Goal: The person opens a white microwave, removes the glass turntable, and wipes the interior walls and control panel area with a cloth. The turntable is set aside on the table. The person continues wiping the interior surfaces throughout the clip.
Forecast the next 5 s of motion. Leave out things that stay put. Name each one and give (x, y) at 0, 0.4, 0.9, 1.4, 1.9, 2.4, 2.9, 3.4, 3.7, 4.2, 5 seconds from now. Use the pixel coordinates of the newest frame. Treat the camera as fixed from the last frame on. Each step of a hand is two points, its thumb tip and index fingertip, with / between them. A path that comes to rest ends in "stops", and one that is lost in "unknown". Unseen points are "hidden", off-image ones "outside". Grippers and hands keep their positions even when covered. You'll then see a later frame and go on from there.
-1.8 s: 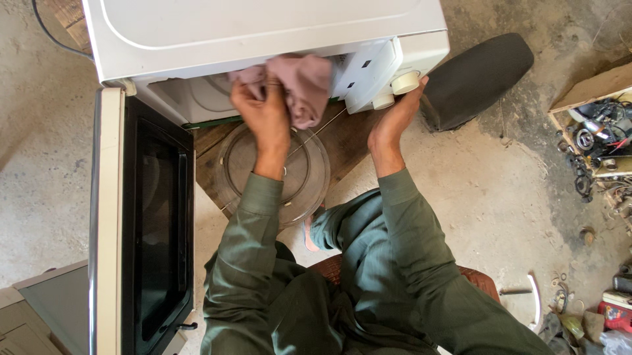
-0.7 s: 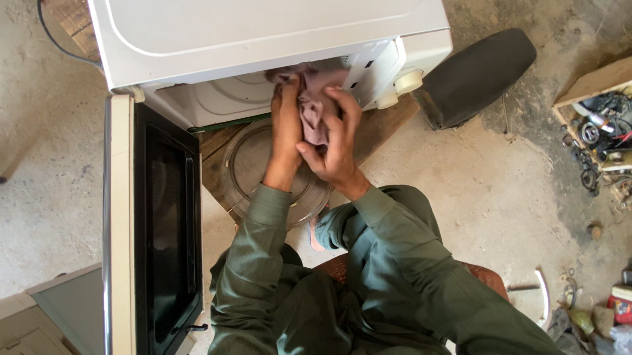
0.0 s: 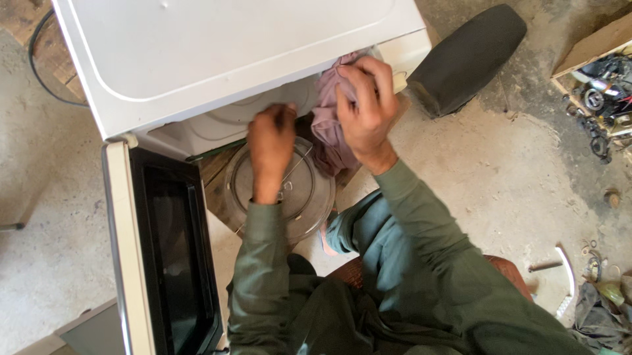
pink cloth: (334, 113) (325, 88) (320, 92) (325, 89) (309, 93) (321, 87) (308, 90) (292, 96) (297, 94) (285, 99) (261, 110)
left hand: (291, 105)/(289, 109) (297, 95)/(311, 94) (290, 91)/(307, 95) (287, 90)/(308, 96) (264, 92)/(292, 96) (259, 92)/(288, 96) (256, 90)/(285, 93) (251, 88)/(269, 81) (235, 95)/(234, 78) (213, 105)/(213, 86) (191, 118)/(207, 100)
right hand: (339, 78)/(344, 71) (306, 111)/(326, 76) (297, 123)/(335, 74) (297, 117)/(342, 71) (282, 123)/(323, 76) (289, 111)/(339, 70) (283, 117)/(326, 72) (278, 121)/(307, 75) (280, 120)/(310, 75) (271, 122)/(296, 76) (232, 130)/(193, 125)

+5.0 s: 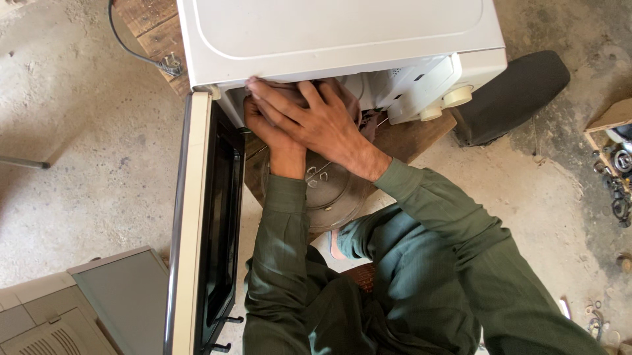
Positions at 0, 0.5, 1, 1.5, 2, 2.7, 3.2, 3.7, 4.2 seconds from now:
pink cloth: (321, 97) (313, 96) (366, 106) (368, 105) (358, 120) (353, 130) (366, 124) (376, 101) (422, 85)
left hand: (248, 92)/(266, 78) (264, 90)/(273, 81) (273, 84)/(275, 74) (287, 84)/(292, 78) (348, 108)/(356, 99) (350, 115)/(353, 109) (378, 113)/(374, 86) (396, 109)/(393, 95) (426, 99)/(434, 82)
right hand: (287, 111)/(257, 98) (315, 104)/(288, 87) (372, 109)/(396, 69) (369, 113)/(411, 77) (359, 141)/(383, 101) (350, 144)/(376, 111) (375, 112)/(382, 102) (472, 96)/(475, 86) (468, 92)/(447, 80)

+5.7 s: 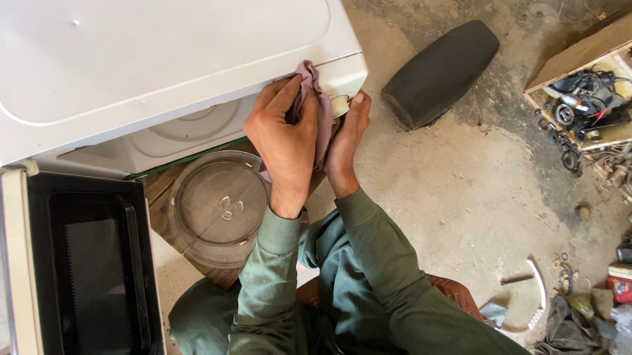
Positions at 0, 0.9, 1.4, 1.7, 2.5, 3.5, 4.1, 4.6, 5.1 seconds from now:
pink cloth: (314, 108) (309, 124) (308, 119) (309, 120) (293, 125) (283, 122) (302, 138) (303, 103) (307, 108)
left hand: (309, 90)/(300, 71) (309, 103)/(300, 93) (312, 102)/(300, 91) (313, 103)/(302, 93) (299, 138)/(296, 111) (290, 140)/(270, 125) (302, 144)/(293, 124) (305, 128)/(302, 99) (308, 127)/(304, 103)

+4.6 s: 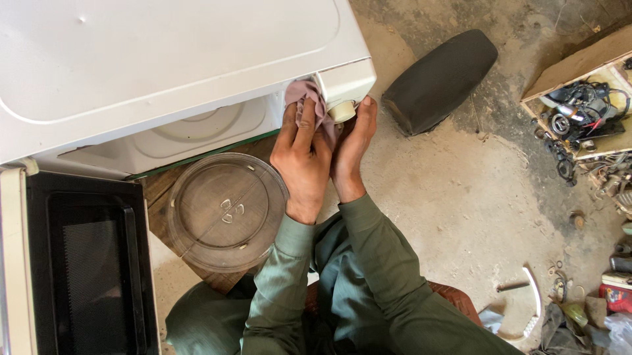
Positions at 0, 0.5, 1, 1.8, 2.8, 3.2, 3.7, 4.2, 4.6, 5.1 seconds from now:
pink cloth: (308, 106) (312, 110) (302, 121) (315, 86) (307, 134) (308, 137) (310, 183) (230, 178) (242, 122) (227, 122)
left hand: (310, 130)/(308, 102) (312, 130)/(309, 106) (307, 135)/(302, 112) (327, 117)/(320, 91) (303, 142)/(293, 116) (309, 145)/(287, 126) (310, 151)/(313, 144) (206, 143)/(220, 138) (216, 158)/(227, 153) (217, 153)/(217, 144)
right hand: (371, 100)/(351, 95) (373, 102)/(355, 91) (371, 102)/(357, 91) (369, 101)/(346, 96) (372, 100)/(359, 87) (369, 101)/(361, 86) (369, 97)/(355, 88) (228, 193)/(231, 150) (260, 138)/(243, 113) (228, 134)/(222, 124)

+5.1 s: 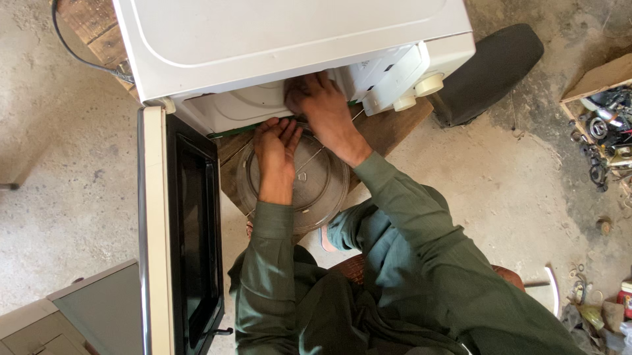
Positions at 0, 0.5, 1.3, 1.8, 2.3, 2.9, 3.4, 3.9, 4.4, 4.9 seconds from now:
pink cloth: (301, 96) (228, 105) (295, 99) (233, 102) (243, 105) (230, 103) (285, 105) (263, 108) (217, 100) (243, 114)
left hand: (277, 128)/(277, 120) (275, 128)/(271, 116) (277, 125)/(274, 117) (256, 129)/(256, 119) stops
right hand: (301, 107)/(296, 97) (221, 90)/(226, 90) (300, 100)/(289, 88) (236, 117)/(225, 83) (248, 115)/(226, 81) (217, 98)/(217, 86) (275, 98)/(275, 95) (270, 113)/(249, 91) (220, 100)/(212, 104) (241, 111)/(228, 107)

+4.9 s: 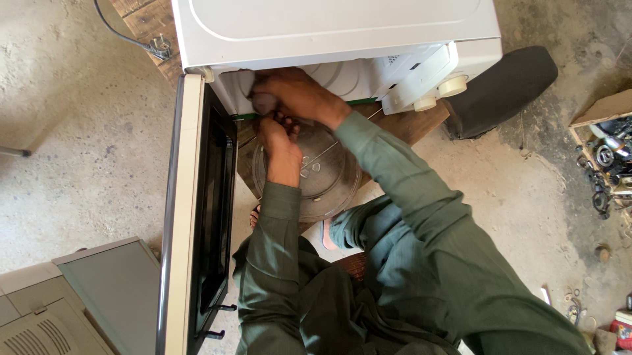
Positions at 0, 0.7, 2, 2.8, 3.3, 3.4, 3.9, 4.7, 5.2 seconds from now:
pink cloth: (265, 100) (279, 100) (261, 98) (349, 117) (341, 52) (308, 52) (255, 53) (429, 46) (381, 91)
left hand: (269, 114)/(274, 108) (274, 113)/(283, 114) (274, 117)/(281, 113) (270, 110)/(278, 112) (274, 111)/(282, 116) (272, 108)/(284, 113) (298, 98)/(294, 79) (288, 93)/(294, 101) (307, 102)/(314, 110)
right hand: (263, 96)/(251, 92) (284, 112)/(272, 88) (259, 110)/(258, 78) (347, 119)/(357, 104) (311, 55)/(317, 41) (277, 58)/(281, 41) (241, 74)/(229, 52) (401, 60)/(428, 36) (364, 111)/(377, 89)

